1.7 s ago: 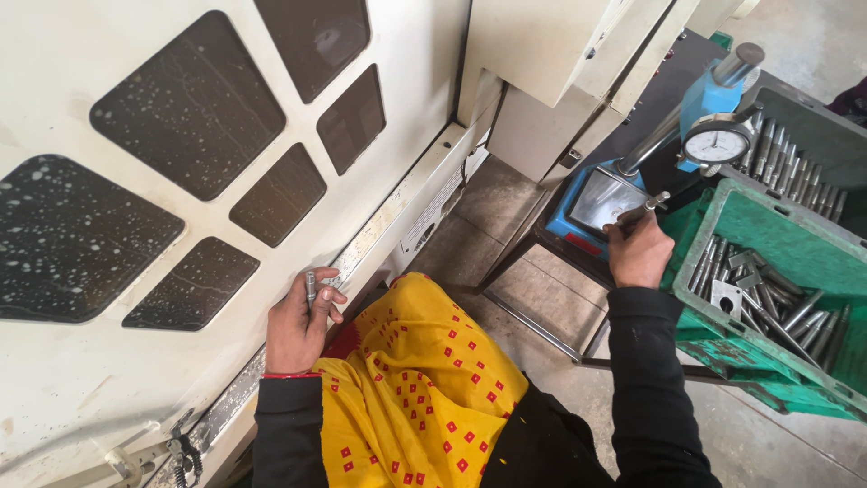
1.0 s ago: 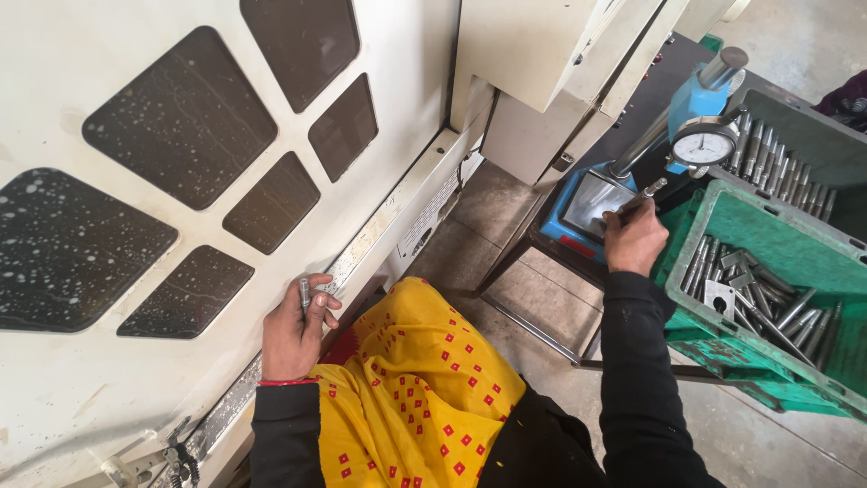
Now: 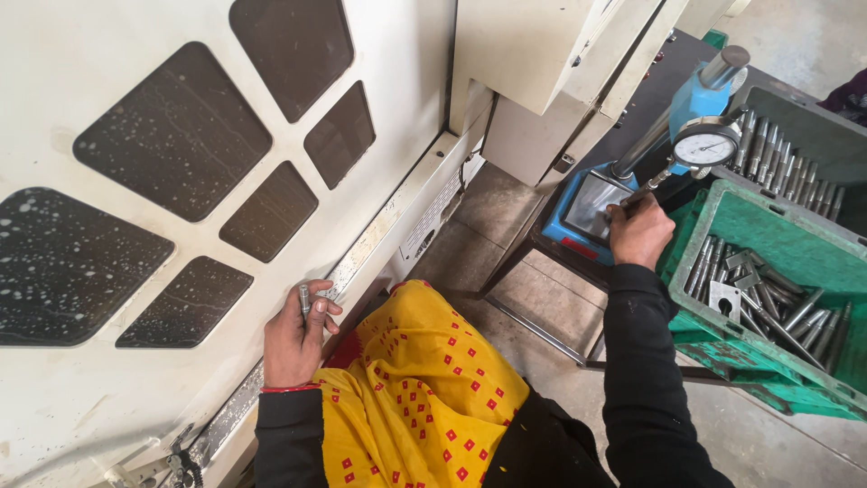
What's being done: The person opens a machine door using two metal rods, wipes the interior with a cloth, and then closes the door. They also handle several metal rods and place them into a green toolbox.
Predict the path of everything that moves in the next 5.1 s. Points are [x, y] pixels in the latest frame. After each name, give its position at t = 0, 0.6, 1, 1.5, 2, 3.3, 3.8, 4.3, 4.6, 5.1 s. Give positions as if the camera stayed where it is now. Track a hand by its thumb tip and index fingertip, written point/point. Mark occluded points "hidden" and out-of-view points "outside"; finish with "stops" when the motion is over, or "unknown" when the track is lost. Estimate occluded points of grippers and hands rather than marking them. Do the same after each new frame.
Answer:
machined steel rod: [642, 191] [639, 204] [628, 237] [411, 328] [463, 328] hidden [776, 254] [434, 414] [419, 405] [386, 417]
machined steel rod: [305, 304] [305, 309] [294, 307] [398, 337] [448, 341] hidden [790, 270] [452, 397] [442, 393] [426, 406]
notched metal gauge plate: [725, 301] [725, 301] [725, 301] [725, 301] [725, 301] hidden hidden [438, 441] [422, 451] [362, 452]
left hand: [322, 296]/[328, 286] [322, 304]/[329, 290] [306, 302]/[323, 293] [385, 324]/[405, 296] [402, 333]/[423, 327] [428, 375]/[445, 367] [441, 376]/[458, 370] [422, 410]/[433, 390] [413, 420]/[419, 400] [356, 411]/[375, 405]
right hand: [610, 208]/[628, 205] [614, 208]/[616, 210] [618, 235]/[598, 237] [424, 364]/[425, 344] [470, 352]/[475, 302] [734, 310]/[765, 302] [772, 280]/[799, 266] [448, 426]/[438, 398] [427, 431]/[424, 400] [406, 440]/[393, 411]

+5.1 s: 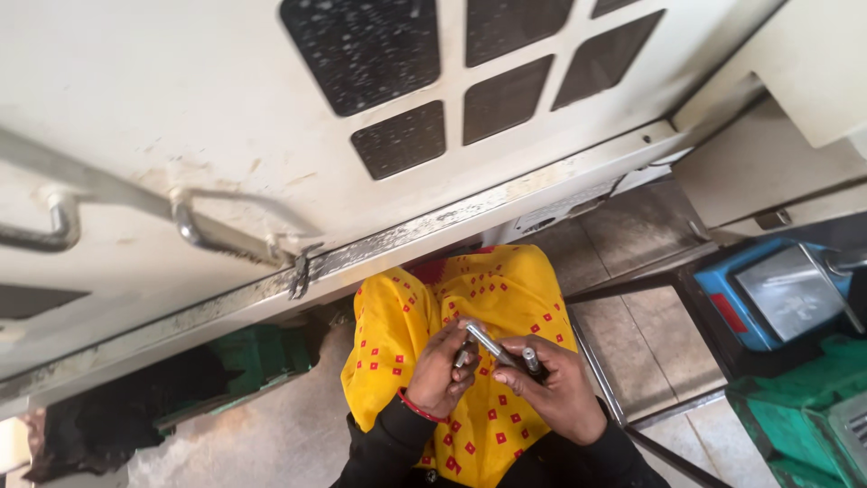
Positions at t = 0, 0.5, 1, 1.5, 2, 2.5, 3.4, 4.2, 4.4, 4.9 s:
machined steel rod: [492, 346] [460, 355] [494, 393] [452, 366] [483, 366] [451, 361] [490, 351] [490, 354] [485, 353] [485, 362]
machined steel rod: [532, 362] [514, 351] [505, 383] [494, 363] [494, 359] [489, 359] [499, 398] [455, 360] [462, 368] [456, 363]
notched metal gauge plate: [465, 358] [464, 361] [458, 365] [449, 368] [445, 361] [447, 362] [455, 372] [454, 364] [457, 367] [444, 363]
left hand: [462, 323]/[479, 330] [457, 323]/[478, 342] [454, 328]/[472, 346] [446, 330]/[463, 351] [439, 327]/[458, 341] [446, 327]/[463, 348] [459, 339]/[468, 343] [452, 335]/[468, 344] [451, 334]/[465, 344] [439, 329]/[460, 342]
right hand: [499, 375]/[500, 346] [484, 369]/[489, 363] [464, 377]/[491, 374] [468, 377]/[471, 377] [464, 386]/[484, 369] [467, 380]/[467, 368] [480, 367]/[462, 339] [473, 371]/[473, 359] [469, 389]/[472, 368] [477, 380]/[475, 362]

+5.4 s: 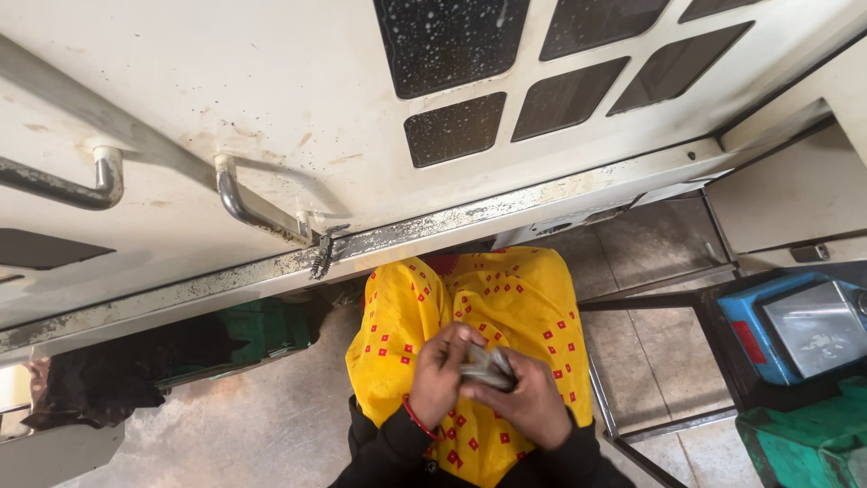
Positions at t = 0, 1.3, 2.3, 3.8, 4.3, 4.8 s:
machined steel rod: [503, 363] [639, 447] outside outside stops
machined steel rod: [484, 375] [621, 448] outside outside stops
notched metal gauge plate: [475, 359] [469, 350] [459, 349] [492, 378] [512, 375] [811, 444]
left hand: [461, 328]/[477, 343] [462, 312]/[477, 329] [456, 316]/[463, 328] [496, 342]/[500, 353] [511, 341]/[518, 346] [458, 311]/[473, 290]
right hand: [469, 388]/[492, 372] [664, 428]/[660, 417] outside outside outside outside/[847, 455]

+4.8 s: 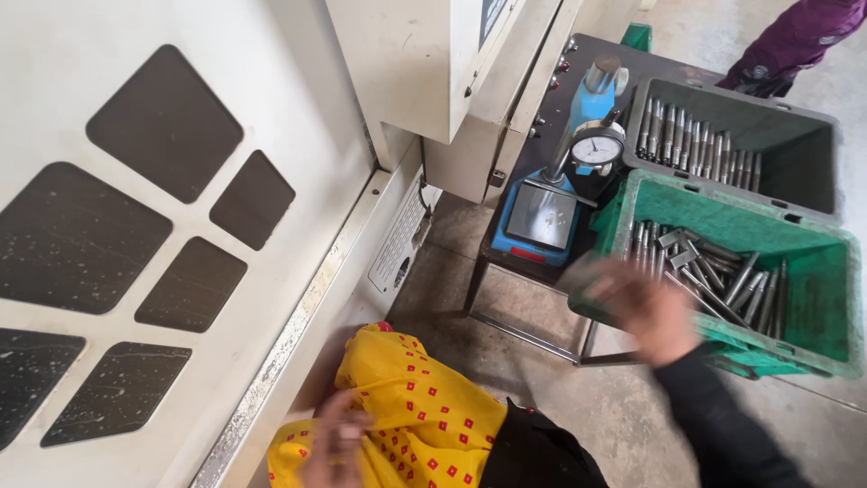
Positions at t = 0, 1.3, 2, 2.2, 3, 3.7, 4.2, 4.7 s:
notched metal gauge plate: [585, 282] [623, 283] [623, 283] [623, 283] [623, 283] [623, 283] [623, 283] hidden
dark steel rod with shiny tip: hidden hidden hidden [746, 297] [730, 184] [643, 243] [626, 245] [612, 276]
dark steel rod with shiny tip: hidden hidden hidden hidden [739, 191] [634, 260] [636, 258] [625, 285]
left hand: [350, 429]/[348, 401] [236, 440]/[234, 430] [240, 442]/[235, 431] [238, 443]/[236, 429] [238, 437]/[241, 424] [326, 438]/[329, 424] [342, 437]/[346, 422] [354, 443]/[358, 430]
right hand: [614, 298]/[599, 271] [726, 291]/[777, 279] [726, 290]/[771, 271] [729, 285]/[753, 267] [750, 182]/[751, 171] [643, 240]/[656, 231] [621, 246]/[672, 214] [585, 272]/[587, 263]

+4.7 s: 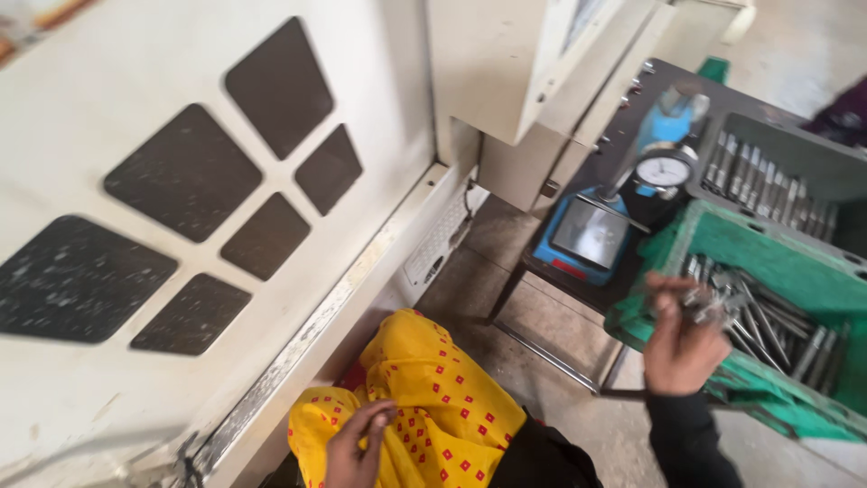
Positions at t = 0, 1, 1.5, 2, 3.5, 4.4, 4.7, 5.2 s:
dark steel rod with shiny tip: [694, 301] [413, 404] [389, 448] outside outside outside outside outside
dark steel rod with shiny tip: [707, 313] [433, 405] [394, 448] hidden [1, 465] outside outside outside
left hand: [384, 414]/[389, 402] [401, 415]/[424, 409] [372, 421]/[393, 412] outside/[300, 476] outside outside outside outside
right hand: [664, 291]/[668, 282] [407, 400]/[392, 385] [407, 447]/[385, 421] [370, 429]/[361, 424] outside outside outside outside

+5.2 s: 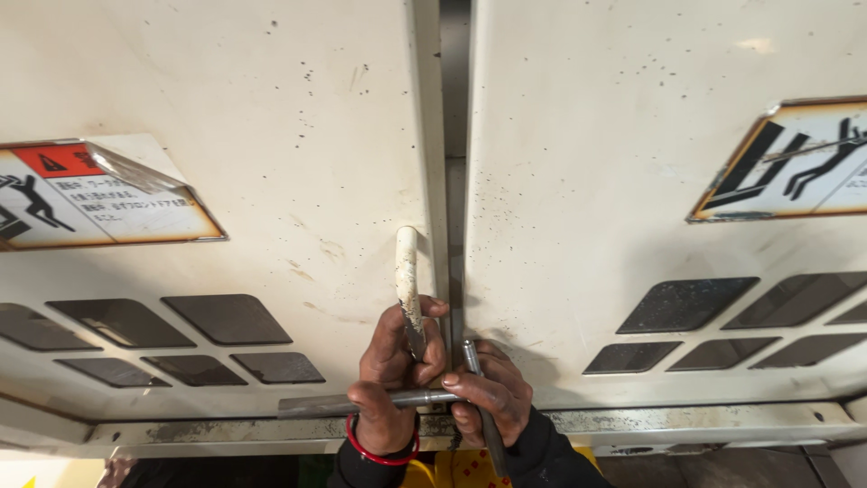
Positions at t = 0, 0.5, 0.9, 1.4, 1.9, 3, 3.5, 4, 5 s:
cream sliding machine door with long handle: [217, 221] [215, 223] [215, 222] [215, 223] [214, 225] [218, 228] [218, 232] [213, 234] [195, 228]
left hand: [345, 389]/[422, 305] [351, 387]/[416, 303] [355, 385]/[431, 306] [355, 392]/[430, 304] [355, 399]/[431, 308] [360, 403]/[435, 307] [356, 407]/[436, 310] [355, 406]/[427, 309] [349, 404]/[388, 301]
right hand: [457, 407]/[451, 378] [455, 405]/[465, 387] [455, 408]/[462, 387] [454, 403]/[462, 390] [443, 406]/[444, 396] [444, 401]/[462, 400] [444, 399]/[462, 401] stops

